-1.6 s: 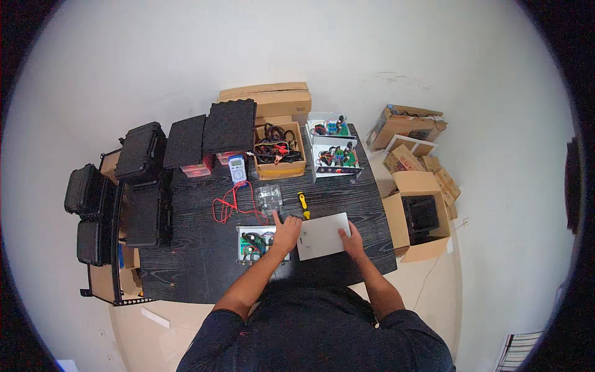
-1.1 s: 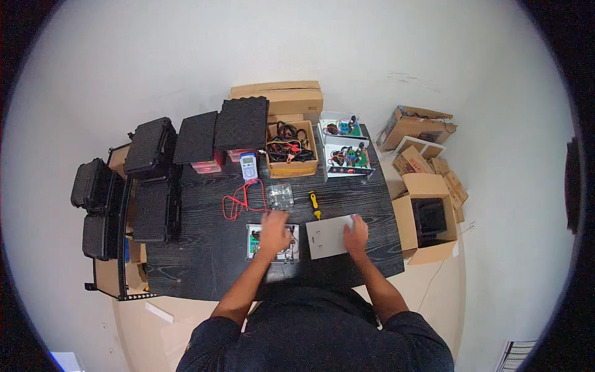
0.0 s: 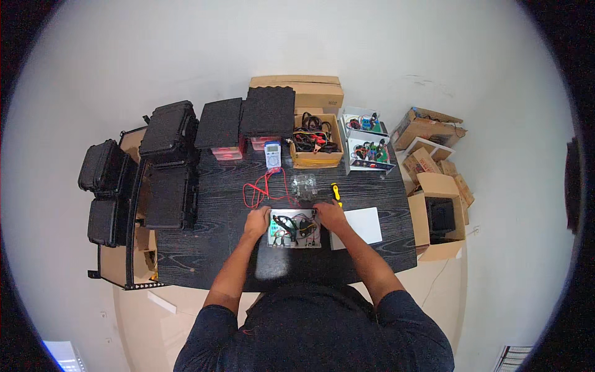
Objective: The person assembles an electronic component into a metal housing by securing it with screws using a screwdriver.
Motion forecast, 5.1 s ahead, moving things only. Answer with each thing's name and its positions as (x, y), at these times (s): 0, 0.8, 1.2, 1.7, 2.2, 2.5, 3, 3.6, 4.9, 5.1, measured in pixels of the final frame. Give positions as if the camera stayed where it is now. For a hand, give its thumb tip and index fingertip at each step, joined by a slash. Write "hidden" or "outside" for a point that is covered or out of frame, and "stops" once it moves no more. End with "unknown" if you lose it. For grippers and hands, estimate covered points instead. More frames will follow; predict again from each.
grey metal housing cover: (359, 227) (359, 227) (359, 227) (359, 227) (350, 229) (346, 228) (326, 215) (303, 206) (296, 213) (295, 212)
left hand: (269, 212)/(269, 210) (263, 243)/(264, 236) (266, 216)/(265, 214) (267, 211)/(265, 208) (334, 236)/(326, 220) (337, 232)/(321, 223) (300, 217)/(295, 203) (268, 221)/(264, 197) (267, 220)/(264, 205) (267, 221)/(266, 206)
right hand: (317, 212)/(315, 207) (321, 241)/(318, 233) (317, 216)/(314, 210) (315, 210)/(313, 206) (371, 220)/(377, 211) (365, 223)/(369, 217) (352, 215)/(349, 201) (325, 220)/(327, 207) (318, 220)/(322, 203) (317, 219)/(321, 204)

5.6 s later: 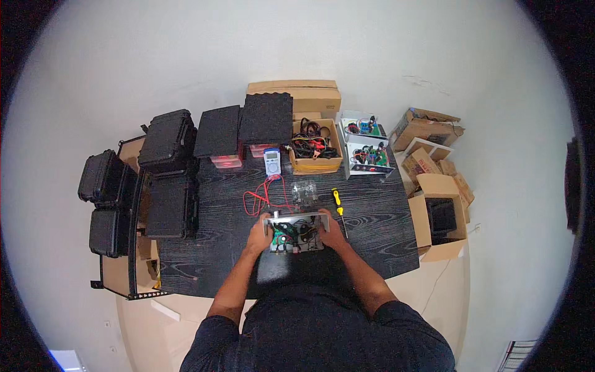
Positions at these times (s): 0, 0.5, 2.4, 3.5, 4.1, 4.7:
grey metal housing cover: (296, 218) (298, 224) (296, 232) stops
metal chassis with circuit board: (296, 235) (296, 235) (298, 247) (297, 248) hidden hidden
left hand: (269, 227)/(268, 215) (271, 232)/(270, 216) (269, 234)/(267, 219) (273, 261)/(270, 217) stops
right hand: (321, 225)/(320, 209) (322, 230)/(321, 213) (315, 235)/(315, 216) (326, 253)/(313, 214) stops

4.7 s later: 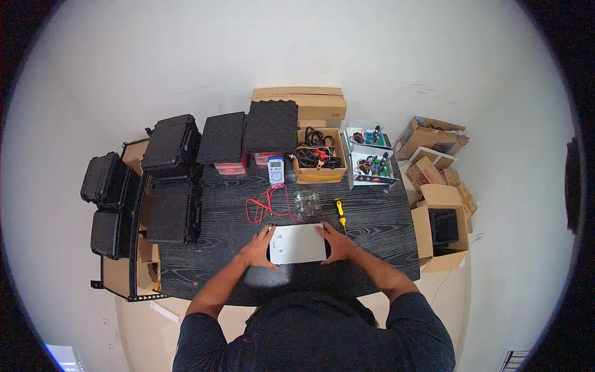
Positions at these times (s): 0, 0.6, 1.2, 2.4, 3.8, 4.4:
left hand: (275, 267)/(273, 226) (278, 267)/(274, 225) (286, 264)/(288, 218) (297, 266)/(285, 211) (298, 264)/(296, 217) (298, 267)/(299, 221)
right hand: (325, 264)/(318, 225) (325, 265)/(315, 224) (319, 261)/(308, 219) (309, 265)/(299, 218) (307, 203)/(308, 200) (299, 202)/(300, 201)

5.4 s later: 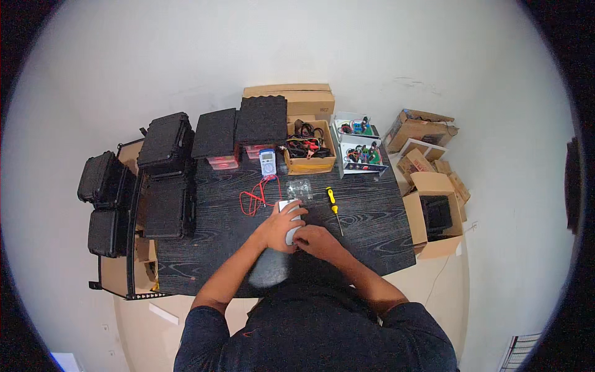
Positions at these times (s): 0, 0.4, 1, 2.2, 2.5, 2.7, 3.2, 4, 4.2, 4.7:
right hand: (297, 244)/(296, 240) (295, 246)/(294, 241) (295, 247)/(294, 242) (293, 247)/(292, 241) (294, 246)/(294, 239) (294, 247)/(294, 241) (293, 246)/(295, 239) (329, 213)/(329, 207) (332, 216)/(333, 210) (325, 205)/(329, 190)

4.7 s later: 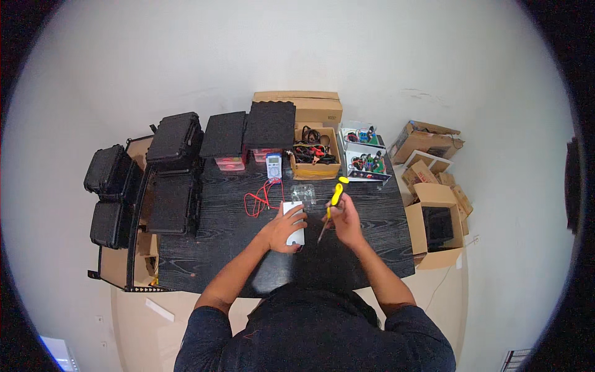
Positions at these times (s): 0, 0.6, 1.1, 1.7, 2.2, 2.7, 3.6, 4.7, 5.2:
yellow and black screwdriver: (334, 201) (304, 222) (297, 225) (302, 231) (300, 226) (298, 226) (299, 228) (299, 232) (300, 237)
right hand: (329, 210)/(334, 196) (302, 230)/(303, 217) (293, 239)/(295, 225) (295, 236)/(295, 224) (295, 237)/(295, 224) (293, 240)/(293, 226) (295, 238)/(295, 223) (292, 245)/(294, 229) (292, 246)/(294, 232)

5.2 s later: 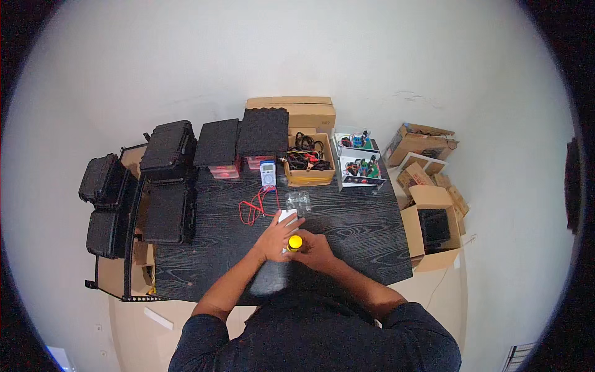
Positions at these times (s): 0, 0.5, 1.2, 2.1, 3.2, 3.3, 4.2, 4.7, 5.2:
yellow and black screwdriver: (294, 245) (326, 204) (328, 235) (328, 235) (328, 235) (328, 235) (329, 223) (310, 184) (298, 188)
left hand: (292, 256)/(302, 230) (291, 254)/(303, 231) (292, 257)/(304, 233) (291, 257)/(304, 233) (292, 255)/(306, 231) (293, 254)/(305, 231) (294, 251)/(297, 219) (293, 252)/(290, 214) (293, 252)/(289, 214)
right hand: (287, 254)/(288, 240) (322, 207)/(329, 209) (307, 205)/(309, 204) (290, 203)/(290, 201) (289, 214)/(287, 211) (289, 214)/(289, 212) (324, 222)/(332, 218) (308, 188)/(308, 178) (295, 195)/(294, 184)

